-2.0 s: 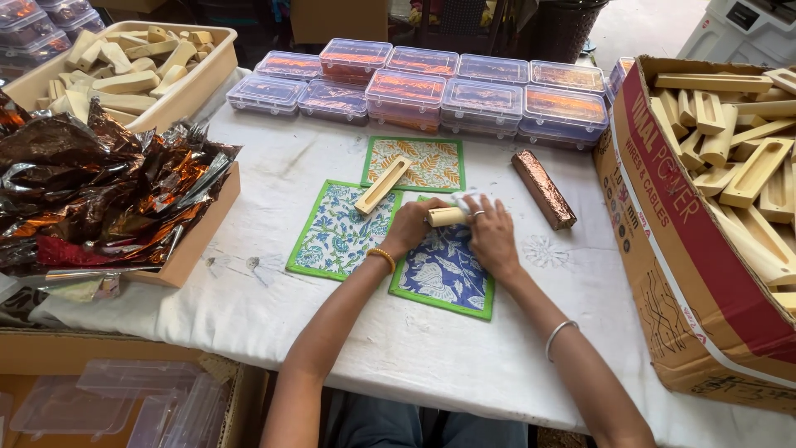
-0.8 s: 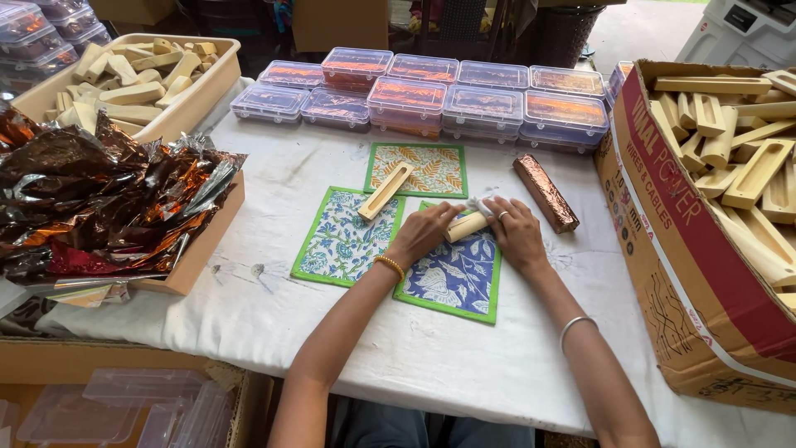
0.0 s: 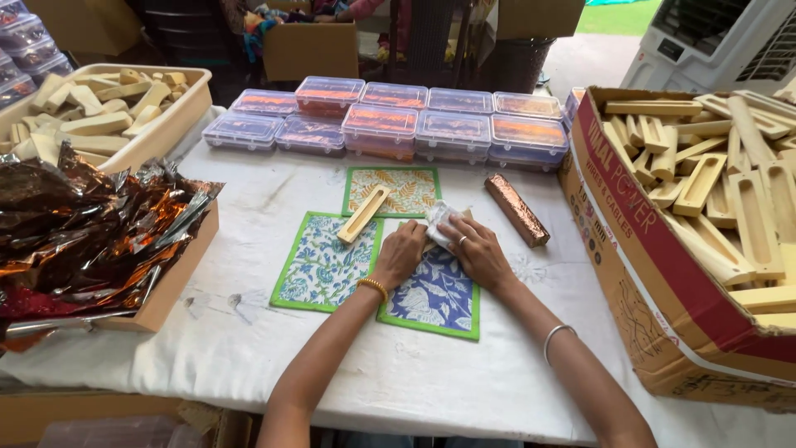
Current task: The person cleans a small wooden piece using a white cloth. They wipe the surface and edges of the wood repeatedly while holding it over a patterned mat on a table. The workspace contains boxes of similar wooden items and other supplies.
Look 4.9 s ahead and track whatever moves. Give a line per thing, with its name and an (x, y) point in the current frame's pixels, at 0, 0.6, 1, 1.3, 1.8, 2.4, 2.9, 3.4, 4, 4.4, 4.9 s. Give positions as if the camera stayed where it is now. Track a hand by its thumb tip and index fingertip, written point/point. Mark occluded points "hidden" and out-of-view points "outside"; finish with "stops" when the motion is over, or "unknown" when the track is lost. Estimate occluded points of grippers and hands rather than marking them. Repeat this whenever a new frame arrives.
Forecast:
slotted wooden block: (443, 228) (441, 232) (452, 231) (456, 234) (450, 238) (447, 239) (444, 239) (463, 213) (477, 226) (474, 226) (473, 217)
white cloth: (440, 224) (461, 228) (486, 214) (482, 221) (479, 229) (478, 228) (478, 227) (452, 247) (486, 228) (480, 232) (467, 239)
left hand: (425, 238)/(424, 231) (428, 234)/(433, 225) (428, 232)/(435, 220) (434, 238)/(441, 225) (431, 237)/(432, 229) (432, 239)/(431, 231) (432, 238)/(427, 233) (443, 232)/(442, 239) (456, 254)/(448, 257) (457, 259)/(449, 250) (453, 261)/(449, 233)
right hand: (450, 243)/(441, 225) (462, 232)/(464, 217) (495, 219)/(490, 214) (497, 216)/(485, 233) (492, 224)/(486, 227) (487, 228)/(484, 226) (485, 230)/(485, 222) (480, 230)/(454, 230) (494, 224)/(482, 225) (484, 225)/(474, 227) (463, 237)/(468, 231)

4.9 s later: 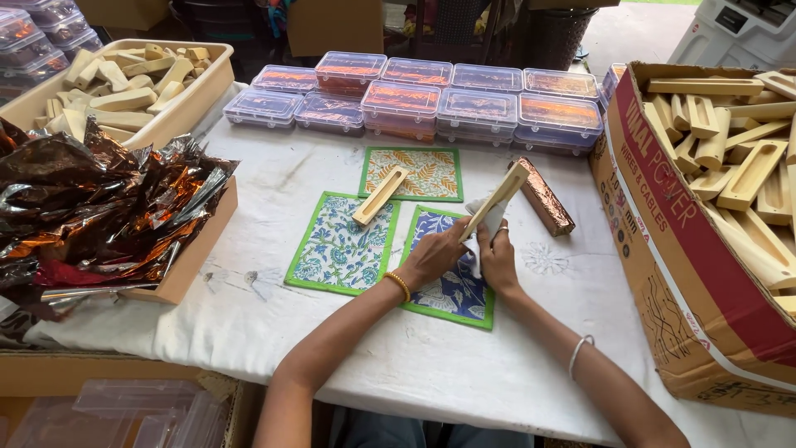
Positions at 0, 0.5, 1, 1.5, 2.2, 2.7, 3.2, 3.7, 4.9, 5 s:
slotted wooden block: (493, 203) (499, 205) (502, 222) (486, 196) (494, 208) (499, 221) (492, 203) (499, 214) (448, 223) (452, 223)
white cloth: (486, 225) (507, 205) (539, 196) (481, 226) (500, 214) (527, 207) (489, 225) (516, 212) (458, 229) (475, 226)
left hand: (470, 248)/(467, 219) (477, 253)/(474, 226) (479, 261)/(478, 232) (459, 242)/(462, 207) (477, 253)/(468, 227) (483, 265)/(476, 240) (466, 241)/(461, 228) (482, 266)/(472, 248) (451, 229)/(440, 223) (461, 234)/(442, 214)
right hand: (482, 224)/(487, 217) (509, 214)/(502, 223) (532, 200)/(530, 203) (477, 236)/(476, 222) (493, 220)/(493, 215) (520, 206)/(516, 216) (480, 228)/(490, 218) (505, 217)/(505, 219) (455, 246)/(464, 214) (472, 242)/(486, 210)

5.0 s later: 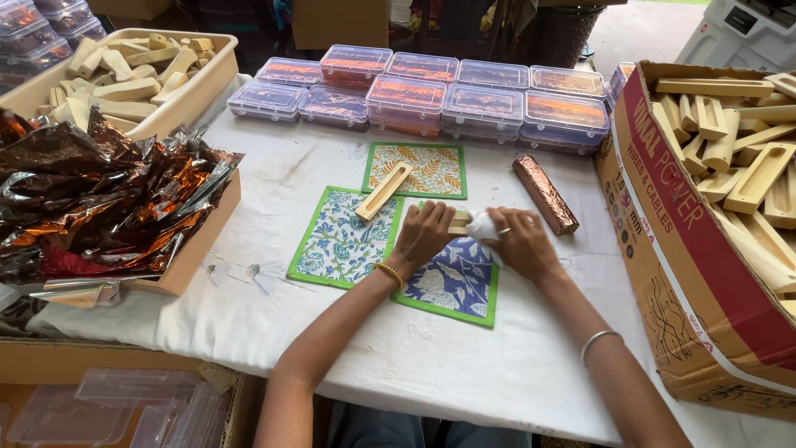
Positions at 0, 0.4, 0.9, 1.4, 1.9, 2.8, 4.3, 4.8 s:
slotted wooden block: (458, 223) (456, 225) (465, 215) (466, 228) (462, 226) (462, 227) (484, 225) (466, 228)
white cloth: (481, 227) (471, 229) (505, 216) (505, 222) (501, 227) (498, 230) (459, 234) (471, 218)
left hand: (467, 234)/(448, 213) (460, 232)/(443, 216) (462, 229)/(441, 207) (462, 243)/(447, 224) (460, 232)/(446, 215) (466, 239)/(449, 217) (456, 242)/(464, 216) (463, 233)/(463, 226)
right hand: (478, 242)/(493, 210) (476, 240)/(485, 207) (493, 227)/(506, 199) (517, 214)/(512, 215) (506, 217)/(505, 218) (501, 216)/(505, 217) (467, 246)/(460, 235) (487, 223)/(487, 205)

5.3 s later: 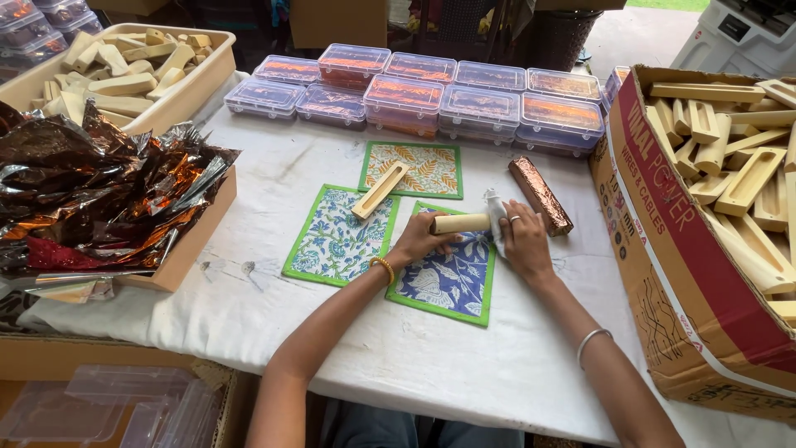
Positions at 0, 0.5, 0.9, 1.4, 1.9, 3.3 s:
slotted wooden block: (463, 223) (476, 208) (465, 207) (464, 210) (464, 210) (462, 189)
white cloth: (495, 217) (427, 200) (488, 199) (455, 205) (448, 202) (524, 221)
left hand: (459, 238)/(458, 223) (442, 220)/(445, 219) (453, 218)/(453, 205) (444, 202)/(449, 219) (426, 192)/(442, 215) (390, 197)/(370, 176)
right hand: (502, 219)/(503, 205) (435, 222)/(432, 194) (487, 199)/(492, 190) (457, 219)/(458, 196) (456, 222)/(460, 196) (470, 210)/(482, 184)

